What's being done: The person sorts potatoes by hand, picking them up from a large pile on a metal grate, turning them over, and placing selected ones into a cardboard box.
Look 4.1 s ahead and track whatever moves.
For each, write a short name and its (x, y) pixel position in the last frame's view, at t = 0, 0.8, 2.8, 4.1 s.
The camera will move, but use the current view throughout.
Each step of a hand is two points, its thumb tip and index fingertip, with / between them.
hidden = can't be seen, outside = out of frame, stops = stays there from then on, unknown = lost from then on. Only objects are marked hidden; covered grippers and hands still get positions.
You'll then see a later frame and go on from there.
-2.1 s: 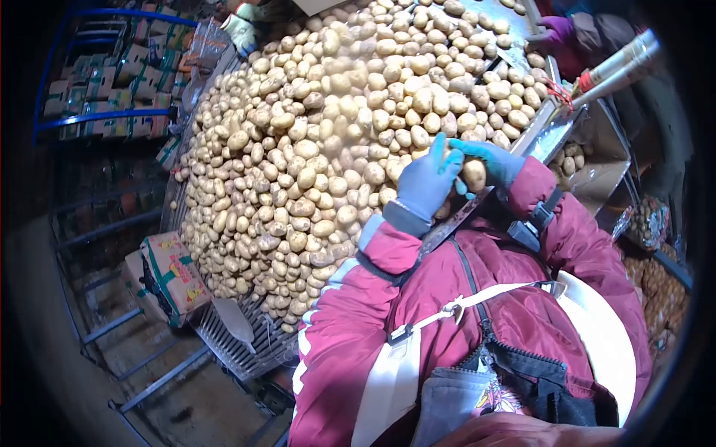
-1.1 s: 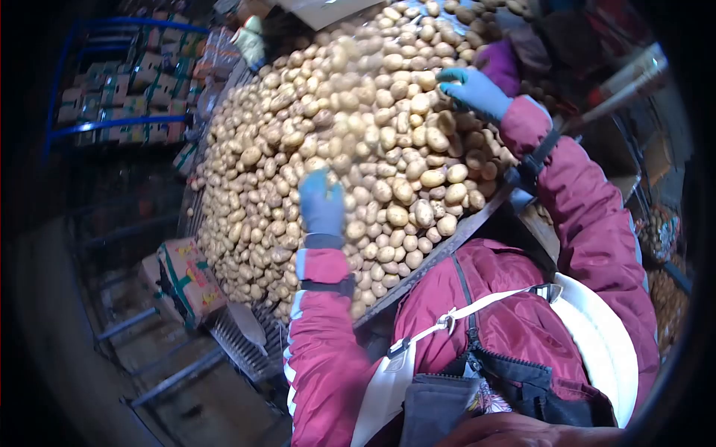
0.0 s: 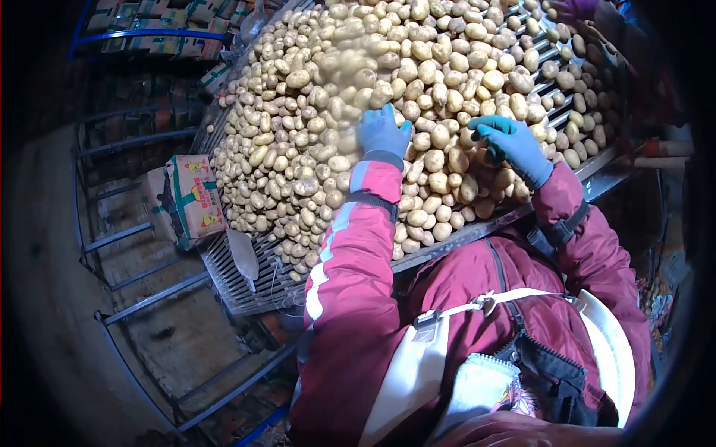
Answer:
left hand: (410, 124)/(389, 112) (374, 95)/(385, 85) (345, 174)/(332, 156) (395, 198)/(387, 179)
right hand: (482, 128)/(473, 126) (489, 142)/(476, 144) (637, 258)/(645, 244) (438, 195)/(434, 182)

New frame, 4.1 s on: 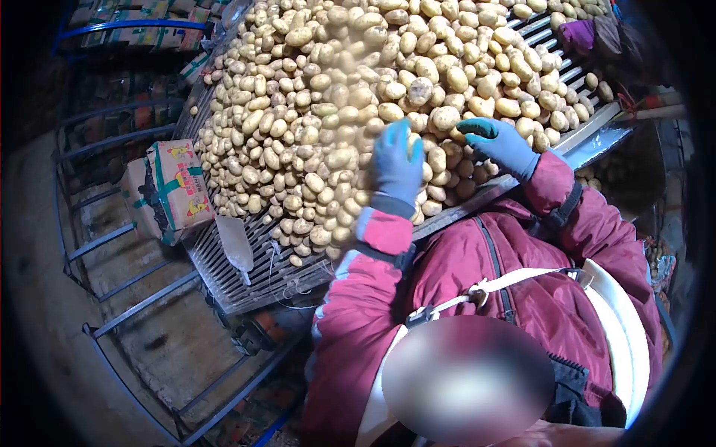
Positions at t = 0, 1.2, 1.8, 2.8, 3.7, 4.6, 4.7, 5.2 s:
long brownish potato: hidden (554, 168) (599, 289) hidden hidden hidden hidden hidden
oval tan potato: hidden hidden hidden hidden hidden (428, 33) (444, 37) (467, 60)
long pale yellow potato: hidden hidden hidden hidden hidden (299, 14) (299, 14) (348, 15)
left hand: (422, 146)/(410, 127) (444, 111)/(438, 92) (440, 103)/(435, 82) (437, 137)/(435, 114) (428, 34)/(407, 12) (399, 26)/(381, 8) (357, 20)/(338, 6) (339, 11)/(352, 11)
right hand: (467, 140)/(459, 130) (553, 146)/(540, 136) (606, 280)/(603, 271) (540, 84)/(536, 73) (512, 43)/(504, 38) (440, 9)/(431, 23) (436, 17)/(428, 34) (449, 43)/(434, 47)

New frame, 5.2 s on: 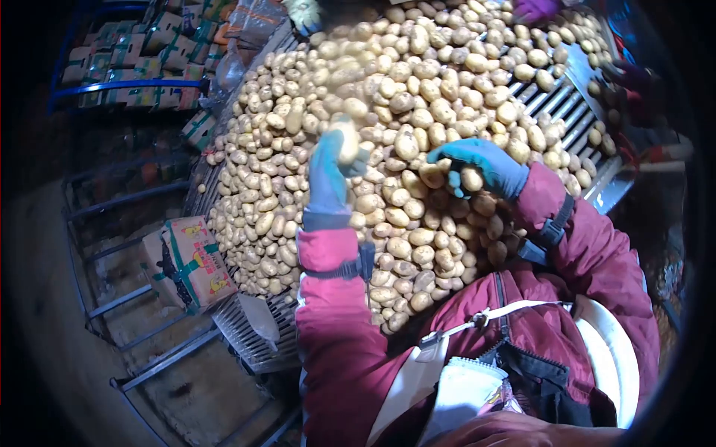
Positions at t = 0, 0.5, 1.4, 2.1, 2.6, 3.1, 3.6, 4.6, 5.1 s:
oval tan potato: (471, 179) (570, 245) hidden hidden hidden hidden hidden hidden hidden
long pale yellow potato: (347, 142) (562, 242) hidden hidden hidden hidden hidden hidden hidden
oval yellow potato: hidden hidden hidden (437, 157) (531, 231) (500, 265) (506, 245) (575, 283) (640, 269)
pale yellow potato: hidden hidden hidden hidden (423, 199) (406, 196) hidden hidden hidden
round yellow potato: hidden hidden hidden hidden hidden hidden (474, 222) (584, 250) hidden
left hand: (336, 133)/(349, 123) (435, 208)/(438, 190) (447, 196)/(438, 171) (377, 231)/(367, 216) (425, 208)/(407, 188) (406, 206)/(373, 199) (345, 229)/(327, 218) (543, 242)/(535, 241) (498, 207)/(496, 197)
right hand: (452, 163)/(437, 163) (559, 224)/(544, 223) (500, 190)/(490, 183) (420, 148)/(422, 149) (524, 214)/(517, 213) (483, 261)/(466, 235) (485, 237)/(471, 221) (579, 261)/(569, 251) (656, 250)/(650, 241)

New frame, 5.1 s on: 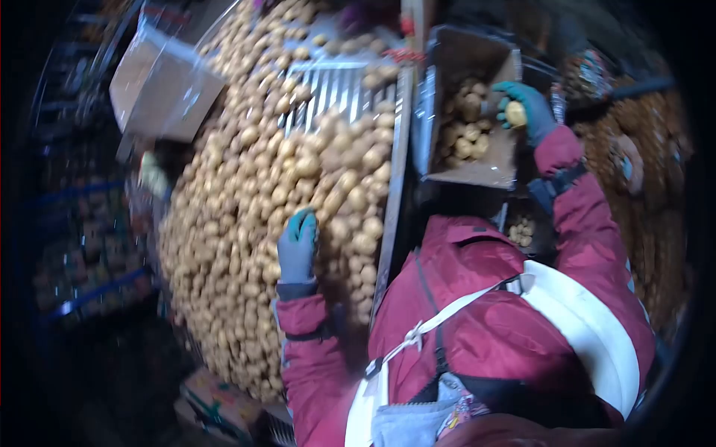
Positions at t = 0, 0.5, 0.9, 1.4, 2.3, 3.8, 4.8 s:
left hand: (312, 220)/(312, 214) (279, 316)/(264, 314) (274, 290)/(260, 284) (306, 300)/(288, 294) (362, 360)/(337, 355) (278, 291)/(263, 284) (283, 348)/(284, 330)
right hand: (509, 79)/(498, 82) (383, 178)/(376, 174) (303, 287)/(285, 272) (266, 249)/(257, 230) (371, 318)/(359, 320) (360, 264)/(350, 237) (346, 289)/(348, 293)

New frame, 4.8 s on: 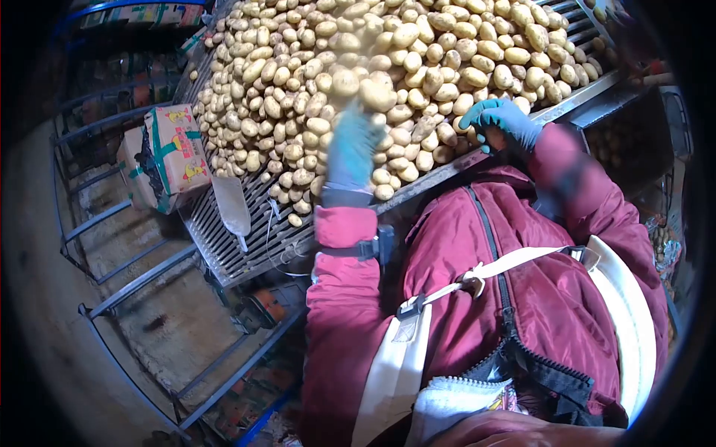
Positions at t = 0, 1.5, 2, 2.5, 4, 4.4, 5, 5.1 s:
oblong tan potato: (494, 137) (433, 48) (433, 119) (425, 150) hidden hidden hidden hidden
round pale potato: hidden hidden (322, 189) (320, 160) hidden hidden hidden hidden
large pale potato: hidden hidden hidden hidden hidden hidden (320, 163) (340, 157)
left hand: (349, 109)/(362, 96) (340, 105)/(329, 92) (335, 187)/(306, 186) (332, 164)/(313, 152) (357, 126)/(354, 119) (302, 184)/(299, 176) (297, 161)/(330, 155) (316, 149)/(350, 147)
right hand: (475, 120)/(467, 126) (402, 35)/(391, 33) (400, 106)/(396, 112) (390, 140)/(390, 146) (572, 90)/(553, 82) (397, 94)/(392, 104) (371, 122)/(367, 117) (372, 135)/(363, 123)

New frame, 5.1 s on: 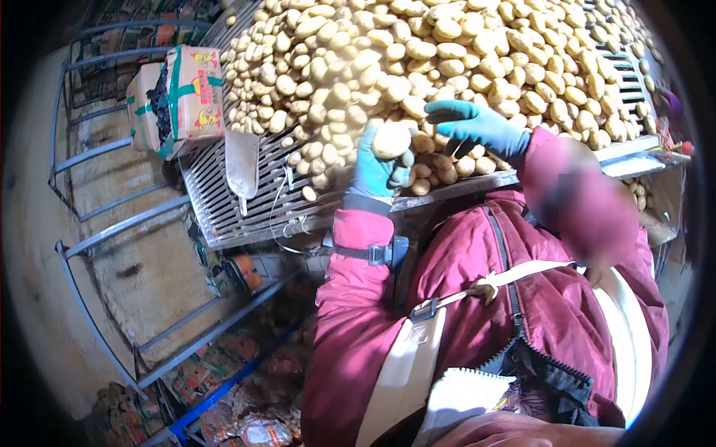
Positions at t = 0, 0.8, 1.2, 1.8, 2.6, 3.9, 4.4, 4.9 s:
large pale potato: (390, 140) (609, 184) (647, 272) hidden hidden hidden hidden hidden
left hand: (368, 125)/(403, 133) (543, 102)/(542, 117) (581, 132)/(582, 142) (440, 76)/(422, 48) (531, 48)/(506, 14) (635, 79)/(612, 39) (630, 83)/(609, 41) (596, 71)/(587, 21)
right hand: (441, 128)/(428, 112) (620, 178)/(606, 170) (652, 278)/(651, 270) (536, 131)/(521, 114) (529, 77)/(517, 62) (600, 58)/(585, 34) (610, 72)/(603, 52) (617, 88)/(613, 51)

